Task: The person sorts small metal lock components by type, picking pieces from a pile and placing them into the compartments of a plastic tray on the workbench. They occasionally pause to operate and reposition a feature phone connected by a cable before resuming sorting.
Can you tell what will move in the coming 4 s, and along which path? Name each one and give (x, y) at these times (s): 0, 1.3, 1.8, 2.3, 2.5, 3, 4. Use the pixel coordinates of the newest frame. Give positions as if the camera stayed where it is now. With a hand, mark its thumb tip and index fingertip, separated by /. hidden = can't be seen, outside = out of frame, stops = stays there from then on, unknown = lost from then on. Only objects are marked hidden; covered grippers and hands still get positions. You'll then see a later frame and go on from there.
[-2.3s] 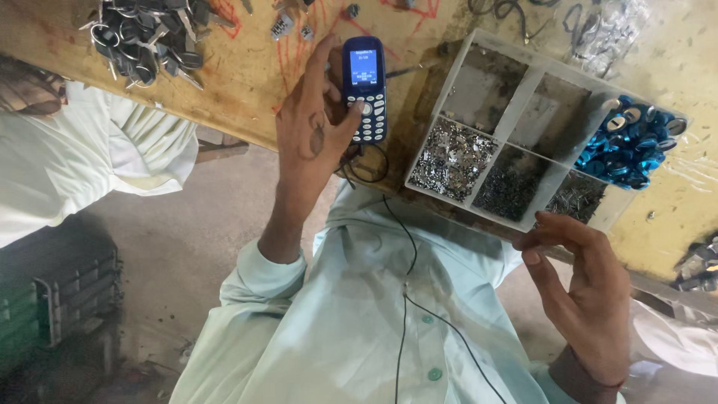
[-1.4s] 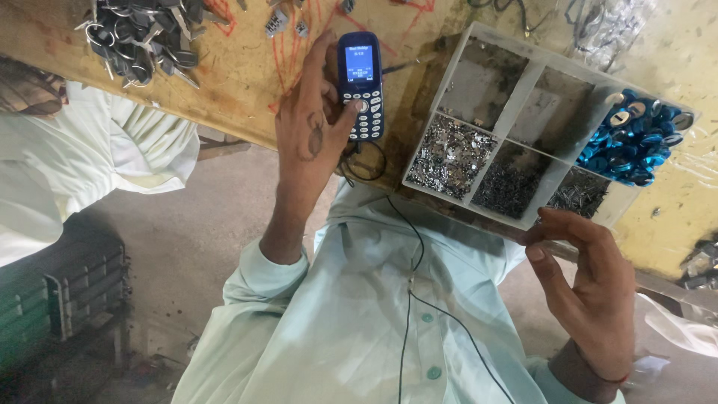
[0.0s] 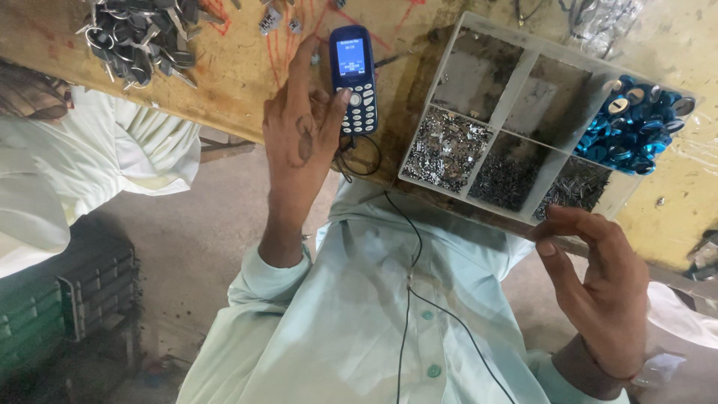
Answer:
left hand: (343, 94)/(313, 39) (344, 99)/(309, 37) (340, 98)/(307, 33) (341, 111)/(322, 70) (390, 141)/(384, 129) (380, 132)/(372, 114) (446, 191)/(444, 173)
right hand: (542, 246)/(558, 213) (539, 240)/(552, 211) (535, 243)/(550, 213) (534, 228)/(542, 210) (508, 213)/(512, 202) (489, 195)/(496, 189) (482, 188)/(492, 178)

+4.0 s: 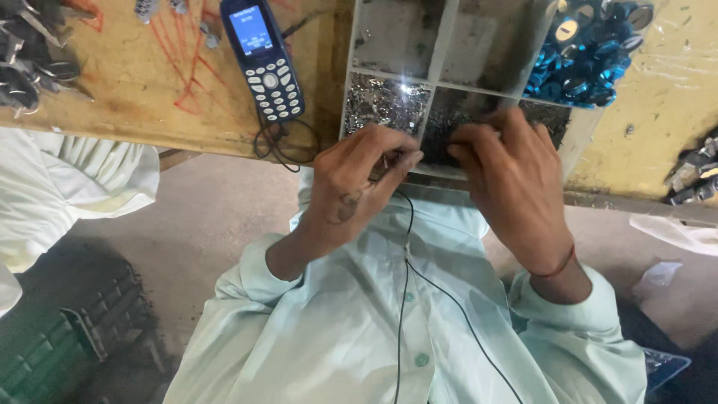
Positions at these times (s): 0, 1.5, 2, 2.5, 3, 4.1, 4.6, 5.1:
tiny metal lock part: hidden (485, 181) (487, 177) (469, 176) (483, 182) (471, 168) (453, 192) (456, 221)
left hand: (416, 162)/(409, 143) (470, 185)/(489, 168) (476, 187)/(484, 172) (462, 181)/(468, 171) (470, 186)/(472, 175) (465, 180)/(468, 175) (443, 189)/(448, 187) (444, 213)/(449, 210)
right hand: (458, 150)/(466, 137) (497, 182)/(481, 176) (496, 176)/(503, 139) (522, 163)/(535, 160) (548, 176)/(562, 170) (521, 158)/(536, 128) (653, 170)/(653, 164) (498, 209)/(493, 185)

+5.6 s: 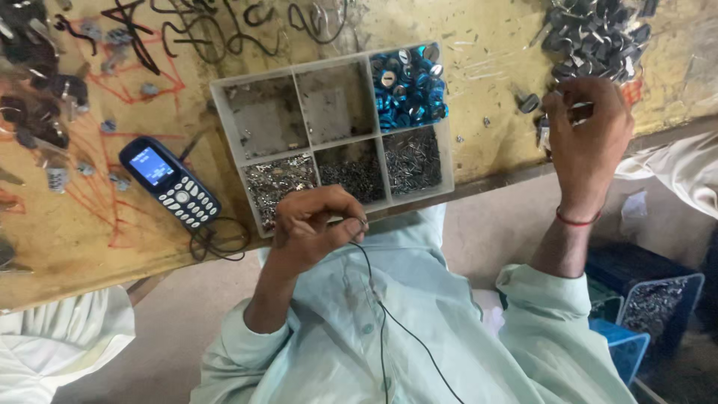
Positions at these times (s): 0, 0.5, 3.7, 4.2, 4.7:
right hand: (553, 103)/(561, 94) (494, 124)/(493, 119) unknown

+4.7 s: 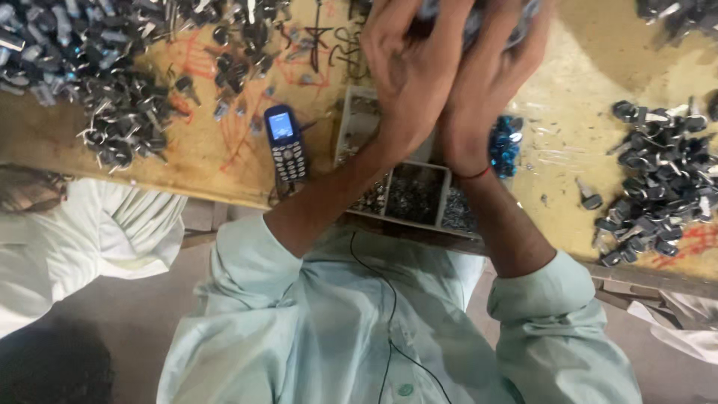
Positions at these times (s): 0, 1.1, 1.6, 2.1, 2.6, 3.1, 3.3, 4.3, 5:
handful of grey lock cylinders: (471, 16) (420, 134) (405, 136) (405, 136) (412, 134) (405, 113) stops
left hand: outside (385, 163)/(422, 131) unknown
right hand: outside (502, 99)/(476, 91) (379, 92)/(370, 88) (394, 94)/(391, 84) (421, 163)/(437, 110) (589, 91)/(573, 92) (603, 117)/(597, 117) (446, 175)/(451, 155) (442, 157)/(454, 144)

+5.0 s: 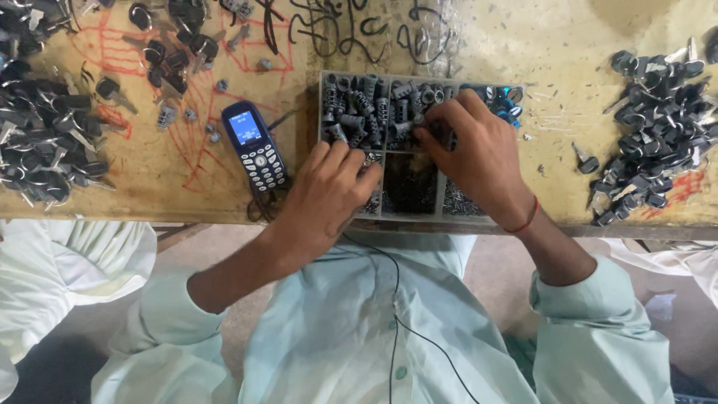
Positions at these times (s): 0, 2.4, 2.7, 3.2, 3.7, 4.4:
handful of grey lock cylinders: hidden hidden hidden hidden (386, 67) (393, 105)

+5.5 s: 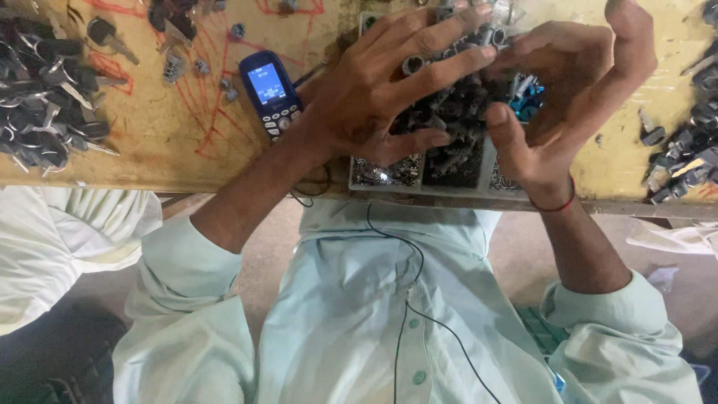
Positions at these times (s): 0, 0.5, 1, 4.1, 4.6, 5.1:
handful of grey lock cylinders: (451, 84) (455, 88) (454, 82) (432, 86) stops
left hand: (450, 137)/(476, 56) (419, 133)/(457, 36) (401, 113)/(438, 88) outside unknown
right hand: (489, 104)/(612, 17) (553, 46)/(561, 39) (526, 97)/(535, 70) outside unknown

